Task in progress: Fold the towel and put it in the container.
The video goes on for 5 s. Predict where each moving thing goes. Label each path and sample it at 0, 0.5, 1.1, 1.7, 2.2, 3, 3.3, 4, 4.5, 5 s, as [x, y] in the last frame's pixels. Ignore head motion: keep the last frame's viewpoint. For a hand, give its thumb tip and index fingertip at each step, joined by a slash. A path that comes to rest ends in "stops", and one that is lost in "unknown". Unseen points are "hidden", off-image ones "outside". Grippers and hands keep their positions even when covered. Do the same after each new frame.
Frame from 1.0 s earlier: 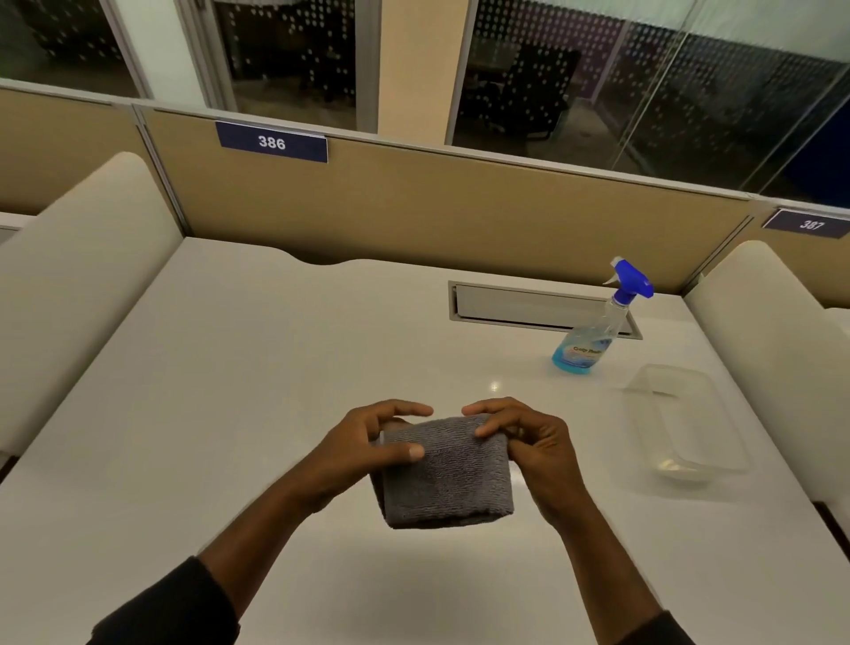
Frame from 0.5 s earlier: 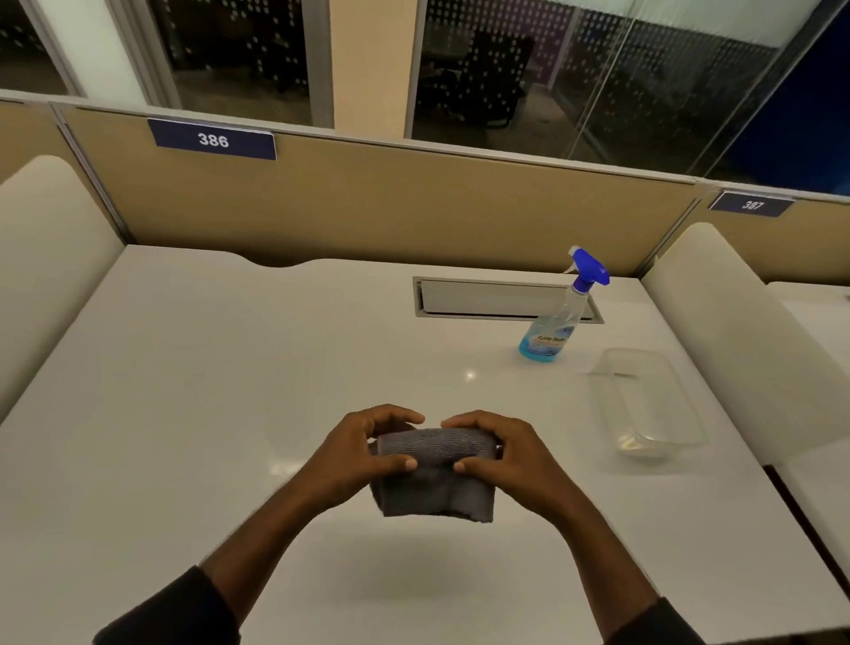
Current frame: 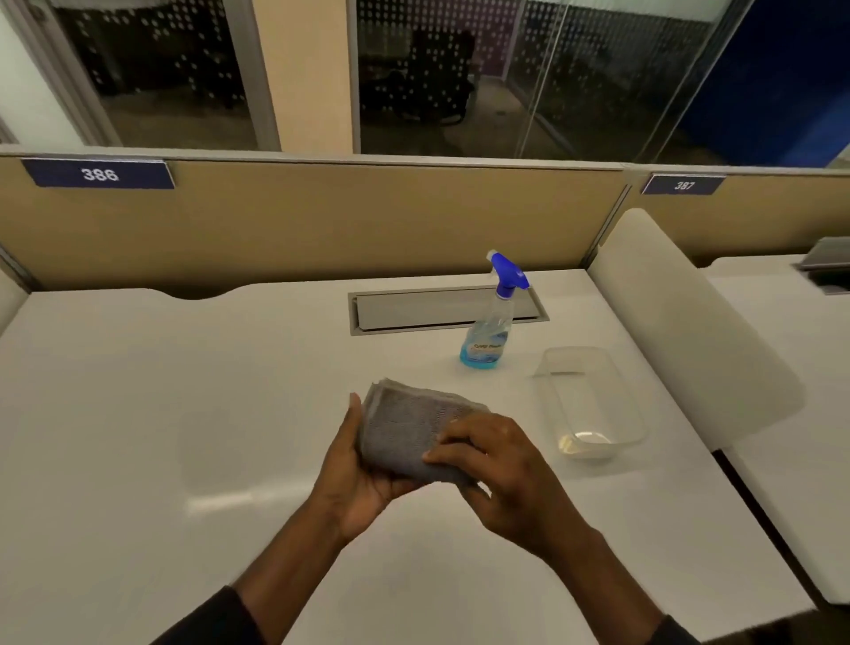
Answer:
gray towel: [416, 432] [564, 408] [618, 373] [611, 388] [603, 406] [608, 396] [591, 413] [596, 417] [604, 407] [604, 407]
left hand: [363, 400]/[408, 410] [523, 399]/[519, 390] [584, 374]/[544, 356] [593, 393]/[557, 350] [584, 408]/[569, 366] [584, 398]/[559, 360] [581, 399]/[553, 366] [581, 398]/[555, 364] [588, 391]/[559, 359] [588, 392]/[559, 363]
right hand: [446, 474]/[432, 448] [590, 418]/[580, 392] [636, 375]/[647, 354] [620, 398]/[627, 376] [614, 422]/[610, 401] [593, 381]/[580, 361] [568, 413]/[563, 394] [593, 413]/[590, 413] [548, 309]/[546, 297] [500, 293]/[503, 281]

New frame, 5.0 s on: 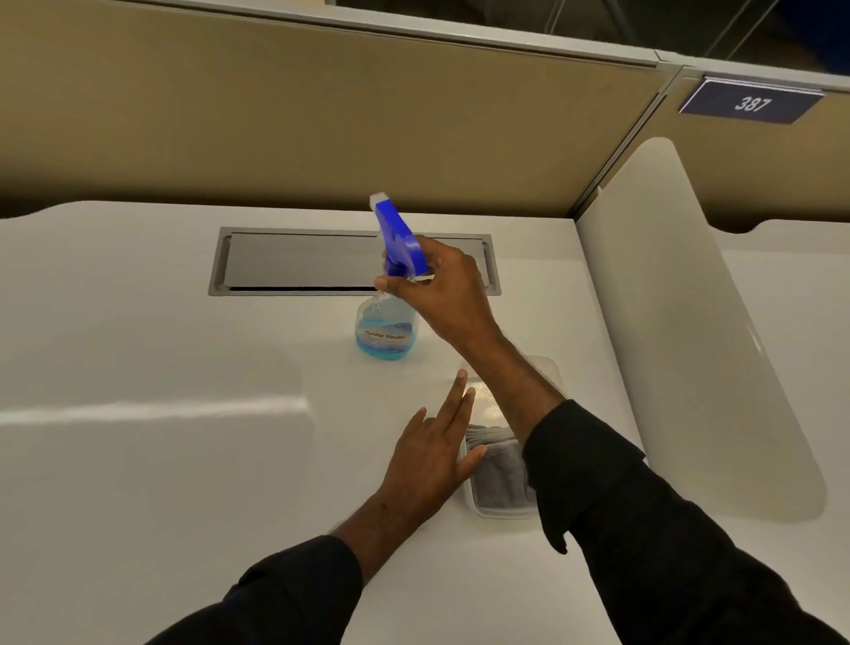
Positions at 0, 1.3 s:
spray bottle with blue nozzle: [392, 293] [523, 356]
right hand: [382, 278]/[400, 253] [524, 354]/[531, 321]

